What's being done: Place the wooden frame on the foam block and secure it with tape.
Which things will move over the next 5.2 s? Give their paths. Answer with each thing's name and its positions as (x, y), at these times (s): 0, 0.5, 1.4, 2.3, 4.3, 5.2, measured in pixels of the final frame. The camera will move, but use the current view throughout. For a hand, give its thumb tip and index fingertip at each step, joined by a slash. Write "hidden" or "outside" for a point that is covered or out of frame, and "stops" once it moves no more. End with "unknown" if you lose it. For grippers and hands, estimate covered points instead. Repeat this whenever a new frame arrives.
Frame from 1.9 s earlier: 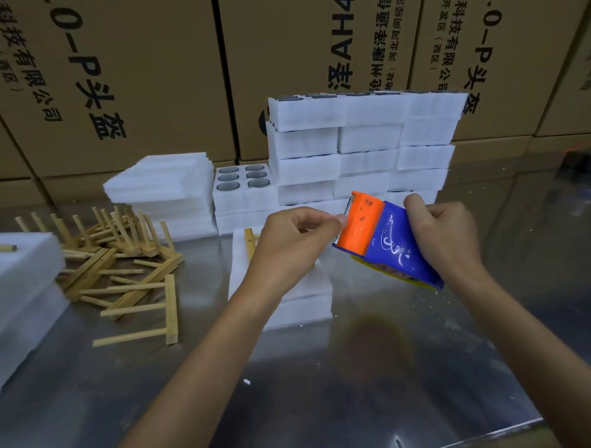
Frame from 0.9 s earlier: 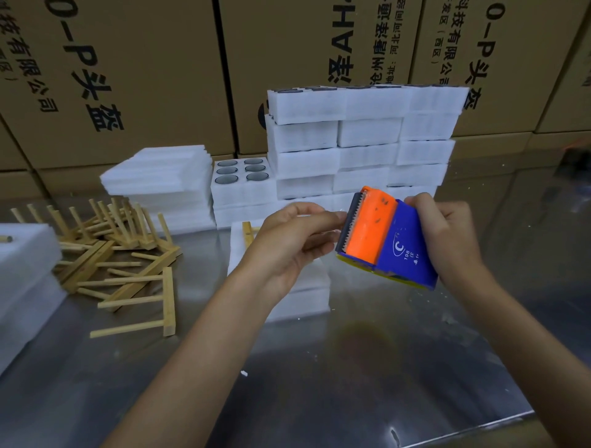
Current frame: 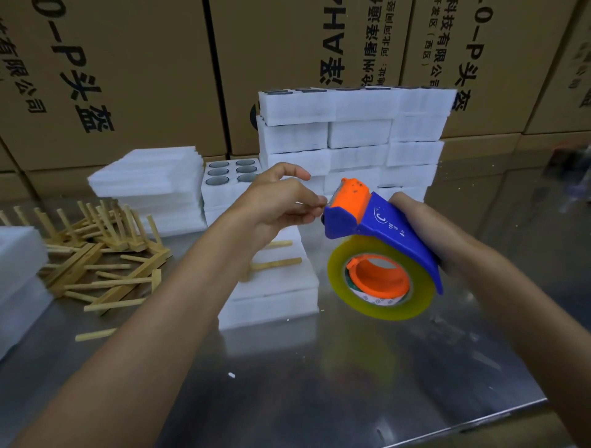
blue and orange tape dispenser: (380, 249) (404, 281) (392, 278) (389, 278) (358, 236) (353, 239)
left hand: (314, 206)/(309, 180) (334, 228)/(330, 206) (315, 227)/(307, 232) (300, 210)/(289, 213) (202, 265)/(194, 263) (230, 274)/(225, 268)
right hand: (385, 200)/(389, 233) (382, 233)/(381, 274) (364, 240)/(395, 274) (362, 239)/(393, 278) (311, 216)/(343, 229) (312, 223)/(351, 233)

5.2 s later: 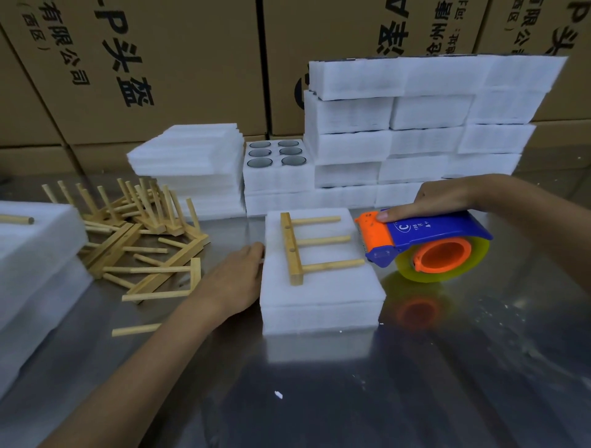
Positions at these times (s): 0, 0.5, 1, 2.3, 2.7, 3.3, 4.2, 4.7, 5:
blue and orange tape dispenser: (425, 242) (429, 239) (431, 242) (432, 244) (456, 246) (492, 248) (466, 254) (487, 254) (466, 257)
left hand: (273, 270)/(268, 262) (348, 246)/(324, 207) (340, 255)/(327, 219) (345, 227)/(339, 208) (349, 229)/(340, 207) (360, 235)/(352, 217) (373, 240)/(370, 243) (379, 239)/(372, 241) (379, 237)/(376, 241)
right hand: (377, 220)/(418, 233) (380, 215)/(416, 230) (375, 215)/(402, 225) (388, 219)/(421, 232) unknown

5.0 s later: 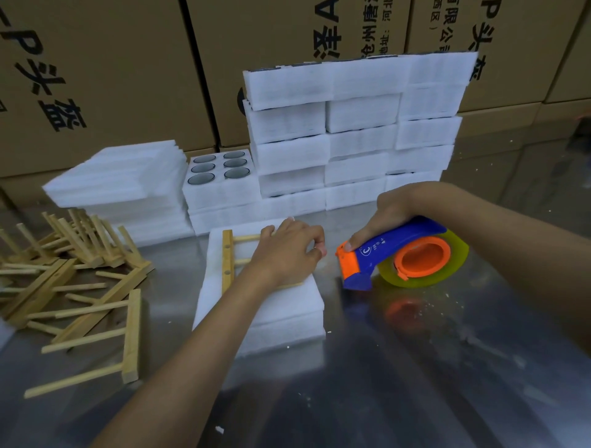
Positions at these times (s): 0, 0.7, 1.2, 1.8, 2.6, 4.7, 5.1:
blue and orange tape dispenser: (404, 252) (422, 225) (389, 239) (397, 243) stops
white foam block with foam cover: (270, 303) (270, 303) (270, 303) (270, 303) (263, 290) outside outside
three-peg wooden frame: (235, 261) (235, 261) (235, 261) (235, 261) (237, 269) outside outside
left hand: (322, 243)/(320, 247) (321, 250)/(318, 254) (315, 250)/(318, 253) (322, 249)/(317, 249) (219, 267)/(232, 263) unknown
right hand: (342, 247)/(382, 237) (402, 183)/(421, 219) (366, 236)/(411, 240) (324, 270)/(334, 253) (291, 263)/(277, 259) outside outside

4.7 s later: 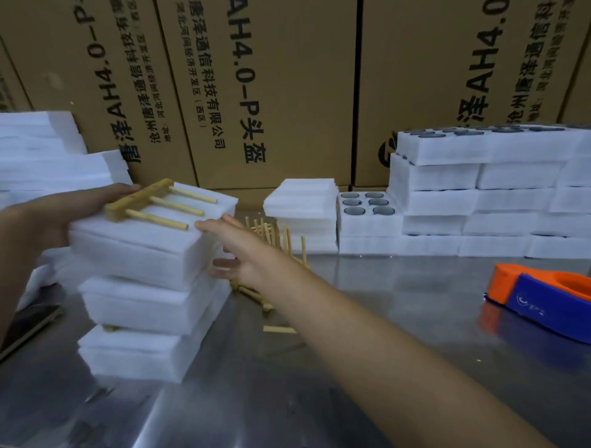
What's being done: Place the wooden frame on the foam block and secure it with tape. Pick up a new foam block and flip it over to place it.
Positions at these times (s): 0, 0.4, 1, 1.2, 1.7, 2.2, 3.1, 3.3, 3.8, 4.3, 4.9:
white foam block with foam cover: (152, 238) (154, 241) (166, 242) (194, 232) stops
three-peg wooden frame: (155, 202) (160, 204) (175, 211) (191, 205) stops
foam block holding six cups: (443, 146) (443, 146) (443, 146) (443, 146) (443, 146) (443, 146) (443, 140) (434, 178) (432, 311) (458, 345) (458, 345)
right hand: (193, 225)/(209, 220) (222, 228)/(227, 241) (267, 235)/(260, 249) (296, 230)/(285, 245) (373, 243)/(368, 252) (467, 183)/(480, 171) (480, 130)/(480, 150) (461, 180)/(455, 192) (439, 320)/(445, 317) (458, 289)/(452, 307) (468, 287)/(453, 297)

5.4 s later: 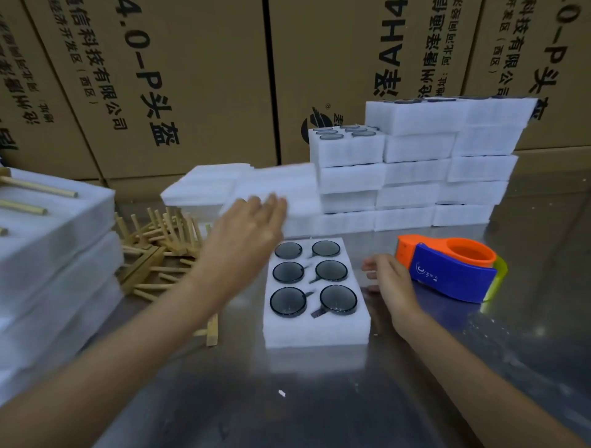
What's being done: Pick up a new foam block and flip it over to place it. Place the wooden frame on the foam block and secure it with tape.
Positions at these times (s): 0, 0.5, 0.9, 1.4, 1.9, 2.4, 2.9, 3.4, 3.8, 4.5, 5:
blue and orange tape dispenser: (450, 268) (450, 268) (450, 268) (432, 265) (426, 268) (426, 268) (426, 268) (455, 264) (425, 248) (378, 234) (394, 241)
thin white foam sheet: (275, 196) (313, 277) stops
three-peg wooden frame: (211, 328) (211, 328) (211, 328) (211, 328) (204, 309) (221, 253) (306, 251) (304, 263) stops
left hand: (256, 230)/(272, 200) (311, 335)/(330, 304) (307, 278)/(312, 256) (304, 284)/(306, 265) (208, 295)/(203, 291) (220, 275)/(214, 274) (270, 238)/(297, 243) (273, 249)/(303, 249) (309, 235)/(330, 220) (328, 215)/(349, 210) (338, 190)/(335, 201)
right hand: (376, 262)/(362, 263) (337, 274)/(344, 247) (331, 274)/(339, 251) (428, 270)/(449, 252) (423, 268)/(438, 243) (342, 247)/(343, 227) (346, 261)/(344, 258) (391, 245)/(391, 236) (419, 266)/(438, 247) (380, 262)/(391, 234) (399, 258)/(390, 221)

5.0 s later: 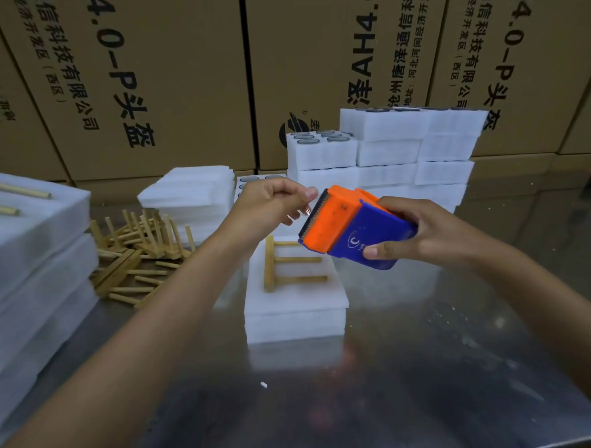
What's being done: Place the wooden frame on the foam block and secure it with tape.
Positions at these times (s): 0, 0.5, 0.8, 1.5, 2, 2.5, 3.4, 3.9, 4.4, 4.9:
blue and orange tape dispenser: (358, 228) (362, 222) (359, 220) (428, 281) (413, 284) (396, 285) (397, 241) (390, 239) (390, 238) (380, 255)
left hand: (315, 191)/(312, 201) (295, 184)/(301, 192) (294, 178)/(294, 188) (279, 189)/(276, 194) (265, 212)/(262, 218) (257, 218)/(254, 222) (230, 188)/(229, 197) (192, 216)/(192, 224) (196, 247)/(198, 249) (221, 278)/(220, 285)
right hand: (369, 252)/(362, 219) (351, 180)/(360, 216) (344, 179)/(352, 216) (394, 243)/(399, 271) (376, 235)/(392, 253) (389, 296)/(385, 260) (403, 268)/(394, 219) (406, 257)/(387, 218) (418, 251)/(393, 220) (411, 268)/(387, 242)

